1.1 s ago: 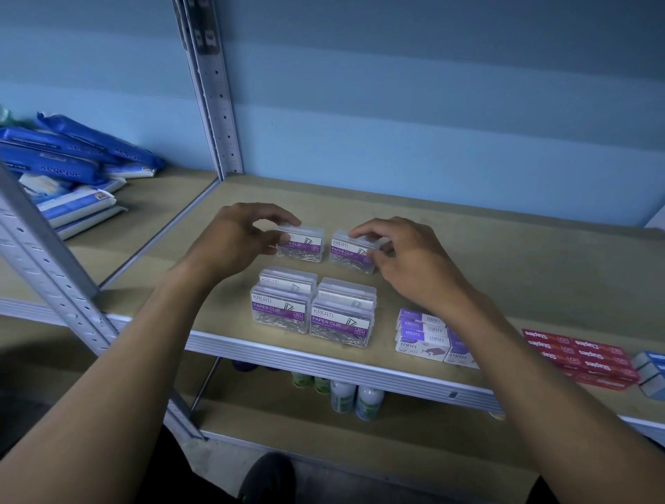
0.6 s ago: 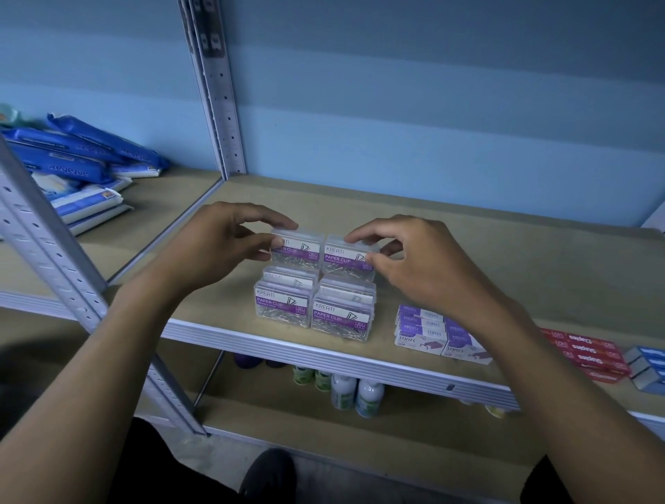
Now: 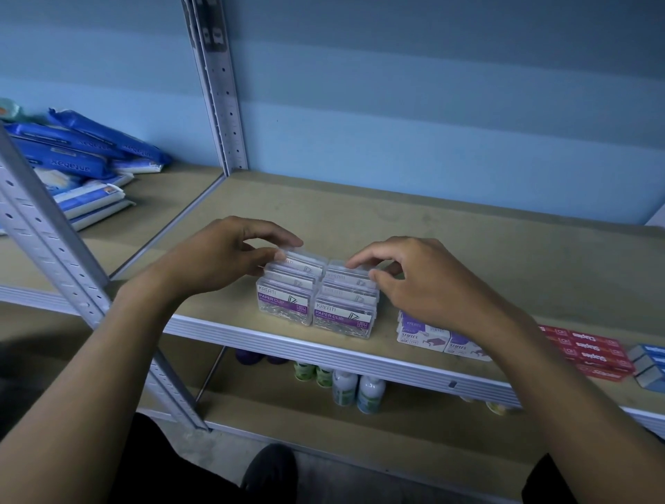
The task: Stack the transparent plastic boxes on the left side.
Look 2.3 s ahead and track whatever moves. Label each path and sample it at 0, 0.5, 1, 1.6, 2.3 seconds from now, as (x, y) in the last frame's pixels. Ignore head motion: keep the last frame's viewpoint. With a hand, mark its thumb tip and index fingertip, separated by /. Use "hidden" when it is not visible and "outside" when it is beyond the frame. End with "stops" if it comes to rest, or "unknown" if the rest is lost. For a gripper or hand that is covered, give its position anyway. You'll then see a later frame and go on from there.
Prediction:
left hand: (283, 252)/(300, 244) (280, 309)/(302, 249) (278, 312)/(299, 242) (299, 360)/(307, 250) (299, 308)/(317, 245)
right hand: (372, 268)/(347, 264) (341, 328)/(339, 256) (352, 334)/(351, 238) (471, 338)/(463, 252) (335, 330)/(345, 258)

